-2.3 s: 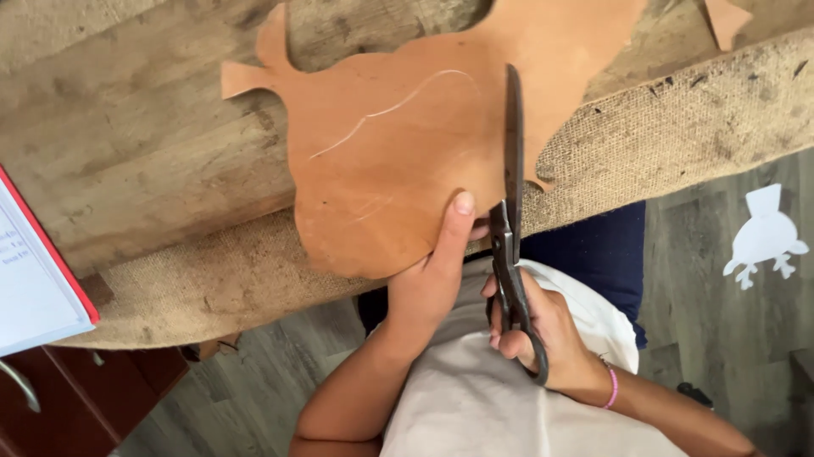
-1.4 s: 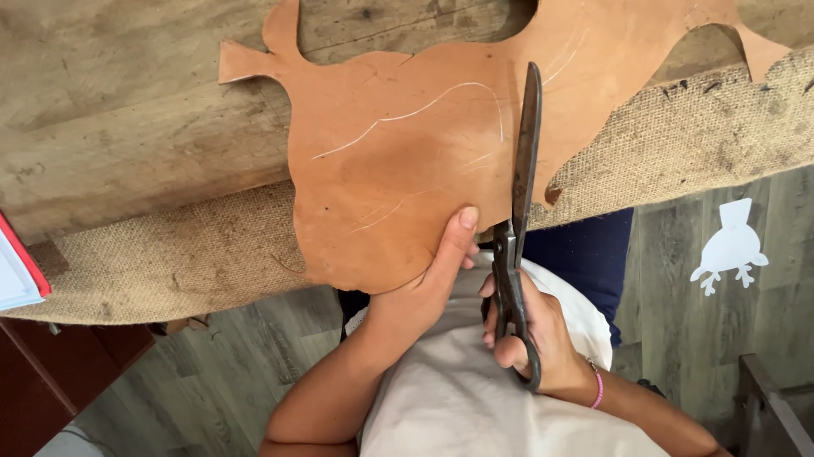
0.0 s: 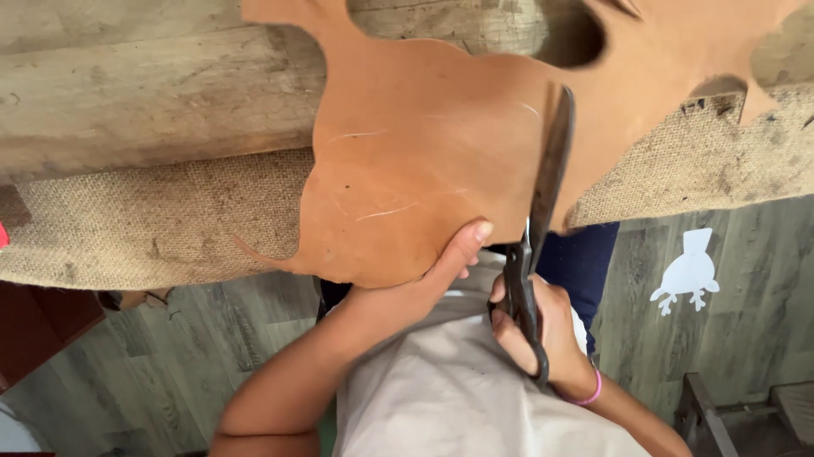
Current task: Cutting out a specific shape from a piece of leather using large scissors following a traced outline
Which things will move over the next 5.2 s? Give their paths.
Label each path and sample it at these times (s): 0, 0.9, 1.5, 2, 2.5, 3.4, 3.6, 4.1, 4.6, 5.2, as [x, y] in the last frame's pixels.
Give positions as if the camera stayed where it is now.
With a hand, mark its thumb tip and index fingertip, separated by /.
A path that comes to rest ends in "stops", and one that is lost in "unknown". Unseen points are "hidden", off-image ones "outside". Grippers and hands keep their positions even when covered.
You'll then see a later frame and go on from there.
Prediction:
large dark metal scissors: [524, 248] [521, 234] [546, 274] [588, 292] [581, 238] [536, 216] [533, 218] [537, 229] [547, 232] [562, 251]
tan leather piece: [458, 152] [449, 136] [516, 124] [713, 166] [634, 133] [539, 118] [532, 120] [506, 133] [486, 137] [490, 152]
left hand: [483, 228]/[476, 243] [466, 227]/[453, 256] [494, 260]/[518, 209] [556, 230]/[602, 181] [503, 229]/[528, 181] [500, 182]/[493, 180] [497, 183]/[491, 183] [516, 200]/[508, 207] [504, 209]/[498, 227] [504, 239]/[494, 266]
right hand: [503, 318]/[495, 301] [497, 316]/[486, 295] [536, 344]/[521, 334] [558, 382]/[548, 369] [522, 314]/[521, 303] [492, 299]/[491, 280] [496, 298]/[496, 282] [508, 303]/[507, 289] [550, 324]/[535, 304] [568, 333]/[551, 317]

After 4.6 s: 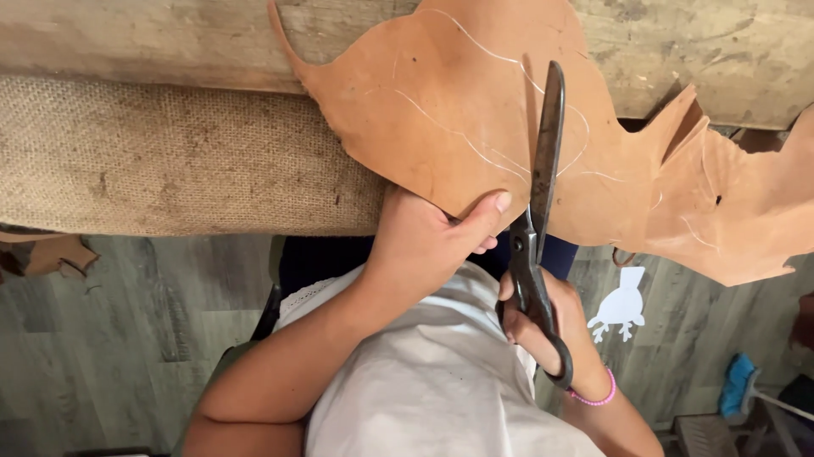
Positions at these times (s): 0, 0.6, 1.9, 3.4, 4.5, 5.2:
large dark metal scissors: [529, 235] [539, 256] [510, 285] [503, 270] [500, 271] [495, 267]
tan leather piece: [496, 124] [498, 140] [466, 172] [466, 158] [461, 175] [458, 176]
left hand: [502, 198]/[494, 216] [499, 227]/[485, 254] [463, 274]/[438, 287] [463, 237]/[422, 269] [460, 239]/[410, 266] [465, 238]/[436, 263]
right hand: [521, 324]/[510, 303] [536, 335]/[523, 317] [524, 358]/[505, 341] [503, 340]/[493, 328] [508, 332]/[495, 326] [500, 334]/[483, 322]

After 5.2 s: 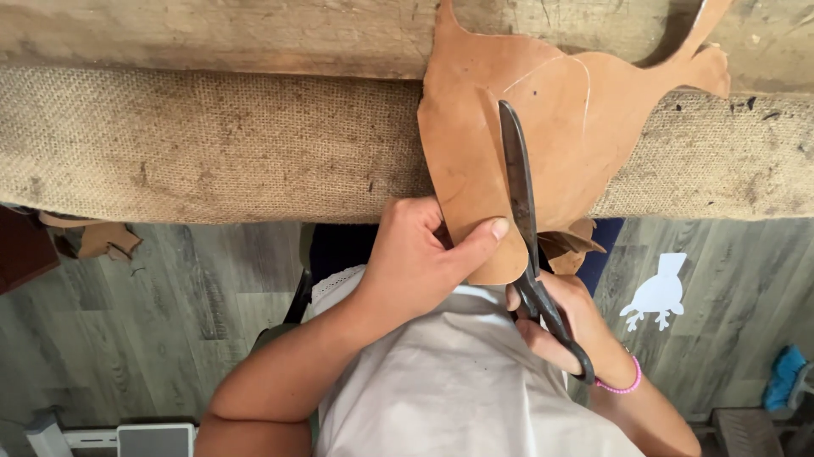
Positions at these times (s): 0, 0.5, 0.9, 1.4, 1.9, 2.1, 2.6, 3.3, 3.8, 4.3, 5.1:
large dark metal scissors: [529, 254] [532, 259] [540, 254] [547, 248] [553, 250] [550, 251] [552, 248] [531, 261] [540, 245] stops
tan leather piece: [493, 159] [499, 159] [509, 166] [517, 168] [522, 176] [519, 177] [518, 179] [517, 166] [520, 165] [518, 159] [510, 159]
left hand: [500, 225]/[468, 251] [504, 217]/[474, 241] [514, 229]/[471, 257] [522, 231]/[476, 260] [524, 224]/[474, 254] [522, 226]/[465, 257] [522, 231]/[478, 259] [493, 204]/[480, 220] [511, 204]/[495, 221] [509, 196]/[506, 193] [504, 200]/[502, 190]
right hand: [532, 323]/[515, 311] [534, 322]/[520, 312] [528, 329]/[518, 317] [523, 330]/[515, 325] [524, 331]/[519, 335] [526, 335]/[523, 342] [515, 338]/[507, 335] [498, 334]/[498, 311] [533, 329]/[525, 311] [534, 329]/[520, 308] [541, 321]/[529, 307]

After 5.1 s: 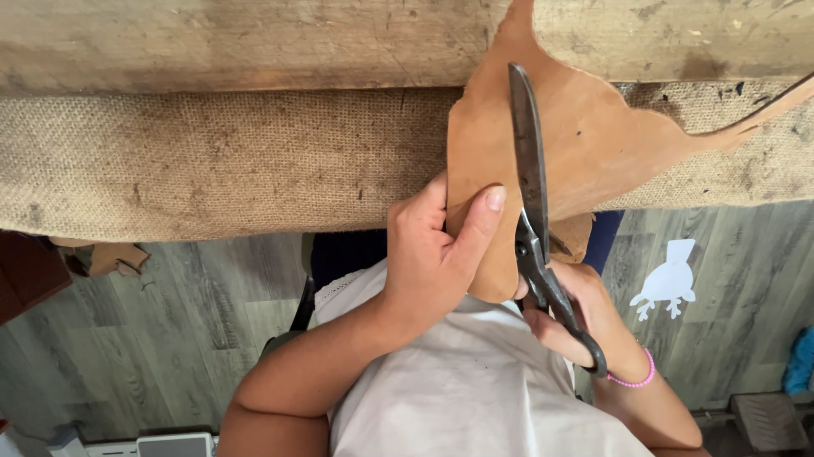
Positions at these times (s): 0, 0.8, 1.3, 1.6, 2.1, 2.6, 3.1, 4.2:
tan leather piece: [499, 155] [502, 162] [505, 164] [511, 167] [507, 171] [511, 165] [508, 168] [508, 175]
left hand: [494, 197]/[493, 187] [500, 205]/[491, 215] [506, 207]/[484, 232] [509, 205]/[483, 233] [509, 205]/[478, 238] [511, 198]/[469, 236] [507, 200]/[480, 231] [505, 205]/[474, 242]
right hand: [543, 316]/[530, 302] [528, 310]/[536, 297] [528, 315]/[533, 306] [515, 321]/[521, 312] [520, 322]/[518, 323] [513, 321]/[516, 316] [509, 320]/[519, 308] [503, 318]/[511, 311]

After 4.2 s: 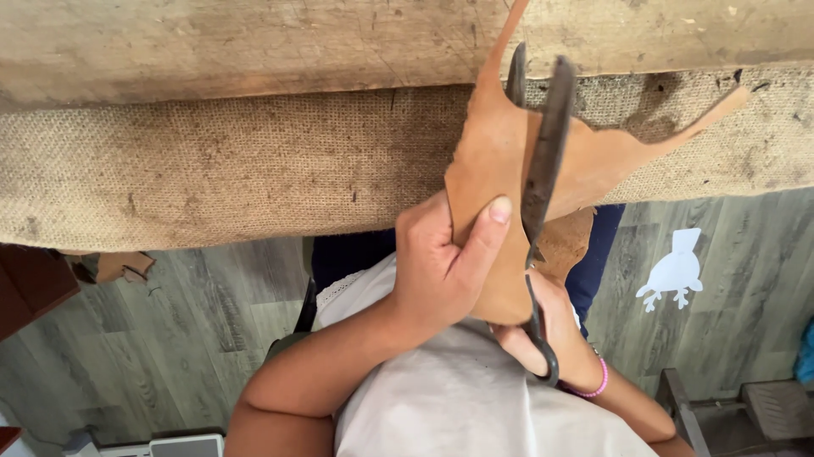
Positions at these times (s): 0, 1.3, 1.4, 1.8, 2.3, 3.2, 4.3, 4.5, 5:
large dark metal scissors: [533, 228] [537, 225] [536, 225] [543, 225] [541, 223] [542, 241] [529, 249] [525, 233] [544, 234]
tan leather piece: [499, 175] [503, 177] [502, 177] [503, 178] [503, 173] [511, 206] [497, 207] [523, 181] [549, 192]
left hand: [497, 206]/[467, 243] [505, 202]/[485, 234] [504, 202]/[488, 231] [503, 203]/[481, 240] [505, 196]/[474, 234] [528, 223]/[486, 249] [516, 227]/[461, 249] [523, 198]/[493, 215] [553, 207]/[501, 235]
right hand: [503, 317]/[510, 310] [497, 313]/[511, 306] [497, 313]/[514, 307] [496, 313]/[515, 311] [506, 313]/[528, 308] [508, 325]/[528, 323] [507, 319]/[502, 311] [494, 303]/[497, 290] [514, 314]/[507, 290]

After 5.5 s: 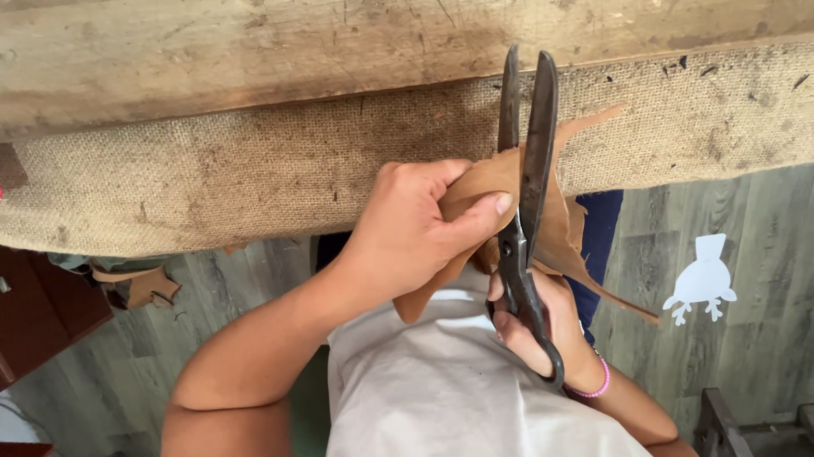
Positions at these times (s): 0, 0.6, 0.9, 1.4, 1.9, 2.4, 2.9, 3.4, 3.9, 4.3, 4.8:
large dark metal scissors: [516, 241] [511, 259] [513, 257] [516, 254] [517, 264] [537, 216] [529, 223] [527, 224] stops
tan leather piece: [487, 187] [473, 203] [473, 212] [466, 206] [461, 220] [458, 191] [452, 172] [450, 164] [435, 158] stops
left hand: [499, 200]/[459, 226] [490, 221]/[455, 243] [491, 229]/[435, 244] [488, 217]/[439, 242] [481, 239]/[419, 237] [421, 195]/[454, 181] [518, 159]/[494, 128] [512, 157]/[495, 140] [497, 159]/[480, 157] [501, 167]/[486, 163] [503, 168]/[482, 189]
right hand: [505, 319]/[498, 302] [501, 324]/[494, 313] [504, 332]/[494, 314] [508, 322]/[503, 309] [514, 334]/[506, 320] [503, 301]/[505, 287] [501, 300]/[492, 274] [511, 306]/[503, 284] [510, 301]/[504, 292] [501, 294]/[494, 276] [503, 292]/[495, 278]

